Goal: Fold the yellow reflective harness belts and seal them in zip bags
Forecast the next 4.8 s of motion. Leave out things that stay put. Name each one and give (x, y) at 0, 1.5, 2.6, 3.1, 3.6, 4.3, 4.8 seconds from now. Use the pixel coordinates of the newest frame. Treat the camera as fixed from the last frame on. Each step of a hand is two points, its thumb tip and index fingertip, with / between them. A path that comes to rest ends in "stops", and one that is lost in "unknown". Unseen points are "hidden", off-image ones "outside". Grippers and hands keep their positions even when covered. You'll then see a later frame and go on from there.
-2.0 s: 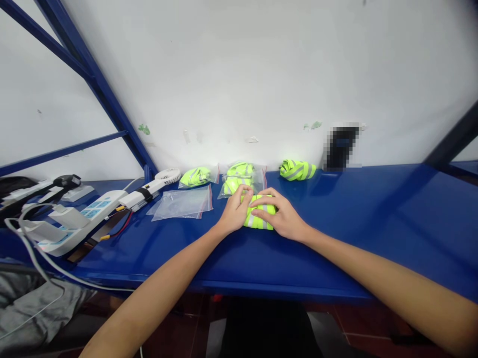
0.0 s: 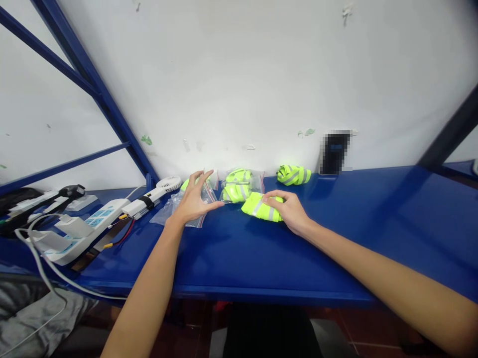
yellow reflective harness belt: (262, 207) (263, 214) (261, 211) (260, 211) (256, 207) (242, 205) (239, 206)
clear zip bag with red seal: (193, 204) (228, 212) (234, 206) (236, 206) (235, 207) (243, 207) (247, 206)
left hand: (225, 204)/(215, 172) (270, 243)/(272, 198) (259, 223)/(261, 199) (260, 224)/(263, 200) (260, 219)/(260, 199) (266, 222)/(268, 198) (254, 212)/(255, 187)
right hand: (262, 199)/(263, 199) (258, 206)/(258, 203) (264, 199)/(264, 192) (270, 194)/(271, 201) (263, 202)/(265, 196) (259, 217)/(257, 204) (271, 190)/(258, 213)

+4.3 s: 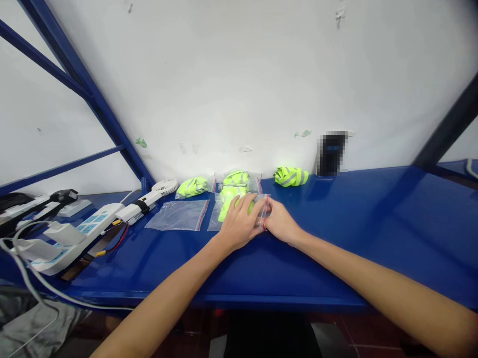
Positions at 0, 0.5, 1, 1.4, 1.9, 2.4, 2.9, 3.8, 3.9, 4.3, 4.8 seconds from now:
yellow reflective harness belt: (239, 209) (236, 210) (240, 244) (246, 242) (249, 249) (254, 249) (254, 249) (256, 251) stops
clear zip bag with red seal: (239, 212) (244, 211) (246, 242) (247, 240) (249, 245) (253, 246) (253, 246) (253, 248) stops
left hand: (264, 226)/(265, 201) (251, 217)/(251, 190) (226, 190)/(234, 203) (249, 215)/(239, 223) (253, 222)/(250, 202) (251, 219)/(248, 199) (248, 210)/(246, 210) (251, 210)/(251, 212) stops
right hand: (256, 221)/(254, 208) (268, 193)/(256, 217) (269, 228)/(262, 234) (262, 216)/(260, 201) (264, 223)/(260, 213) (269, 226)/(256, 213) (262, 213)/(260, 215) (257, 214)/(256, 217) stops

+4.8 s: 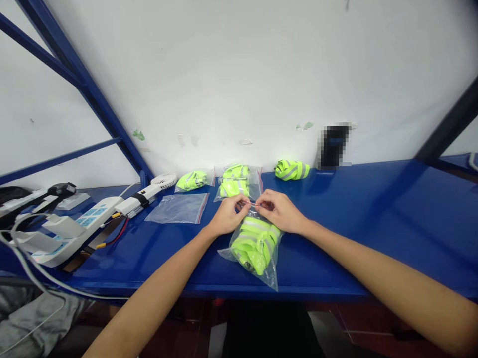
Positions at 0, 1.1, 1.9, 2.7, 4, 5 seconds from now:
yellow reflective harness belt: (256, 246) (254, 246) (251, 240) (232, 168) stops
clear zip bag with red seal: (254, 243) (253, 243) (251, 237) (236, 167) stops
yellow reflective harness belt: (292, 170) (292, 170) (292, 170) (292, 170) (281, 217) (253, 237)
left hand: (252, 205)/(252, 208) (250, 204)/(248, 207) (243, 203)/(239, 207) (187, 179)/(197, 179) (248, 205)/(256, 203) (241, 210)/(248, 187)
right hand: (258, 208)/(257, 211) (261, 208)/(268, 212) (273, 210)/(288, 213) (253, 161)/(252, 162) (291, 219)/(268, 202) (264, 194)/(262, 195)

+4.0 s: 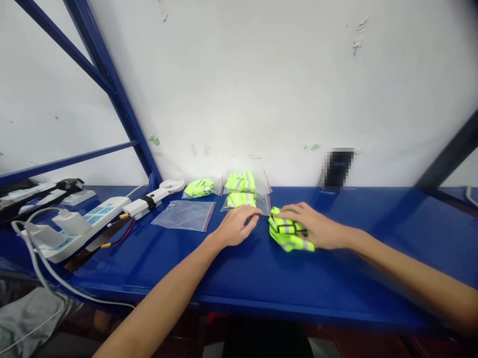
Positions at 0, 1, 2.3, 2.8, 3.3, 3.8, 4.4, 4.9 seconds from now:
yellow reflective harness belt: (290, 232) (264, 249) (276, 270) (278, 272) (279, 271) (281, 275) (282, 276) (278, 274)
left hand: (258, 217)/(265, 216) (251, 221)/(260, 200) (256, 215)/(257, 193) (258, 208)/(257, 218) (259, 212)/(252, 219) (264, 213)/(266, 208) (268, 218)/(265, 206) (268, 221)/(263, 207)
right hand: (298, 234)/(276, 215) (274, 208)/(272, 208) (278, 205)/(275, 196) (270, 218)/(264, 212) (271, 222)/(265, 214) (274, 215)/(268, 208) (275, 218)/(267, 215) (278, 220)/(278, 228)

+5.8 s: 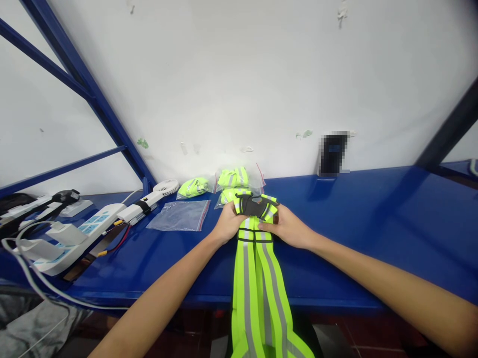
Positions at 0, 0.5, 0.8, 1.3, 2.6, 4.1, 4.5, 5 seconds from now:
yellow reflective harness belt: (259, 271) (260, 270) (261, 270) (260, 270) (265, 268) (272, 265) (271, 265) (268, 267)
left hand: (257, 215)/(256, 204) (259, 214)/(259, 204) (261, 215)/(260, 204) (262, 217)/(259, 207) (248, 215)/(253, 198) (251, 207)/(250, 197) (262, 214)/(255, 195) (261, 215)/(251, 194)
right hand: (257, 227)/(252, 203) (260, 224)/(258, 202) (261, 223)/(258, 202) (259, 224)/(258, 202) (260, 213)/(258, 204) (263, 208)/(261, 193) (264, 209)/(263, 194) (261, 208)/(257, 199)

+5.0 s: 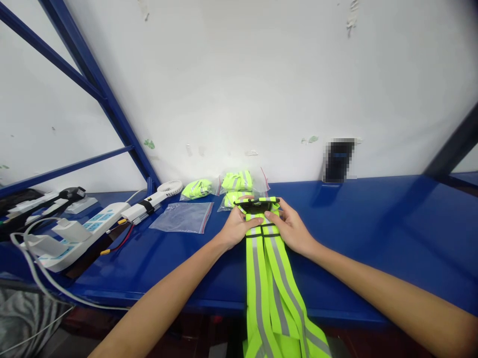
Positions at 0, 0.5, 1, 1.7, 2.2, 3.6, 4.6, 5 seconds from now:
yellow reflective harness belt: (271, 272) (273, 278) (272, 275) (274, 274) (273, 274) (262, 267) (268, 261) (266, 263)
left hand: (266, 220)/(255, 197) (264, 220)/(254, 198) (261, 217)/(250, 190) (260, 213)/(256, 200) (259, 212)/(256, 202) (256, 216)/(252, 192) (260, 217)/(254, 205) (260, 216)/(255, 208)
right hand: (266, 213)/(262, 203) (265, 212)/(262, 213) (269, 212)/(266, 204) (269, 214)/(268, 202) (265, 215)/(268, 201) (269, 216)/(264, 197) (264, 220)/(265, 197) (266, 215)/(261, 200)

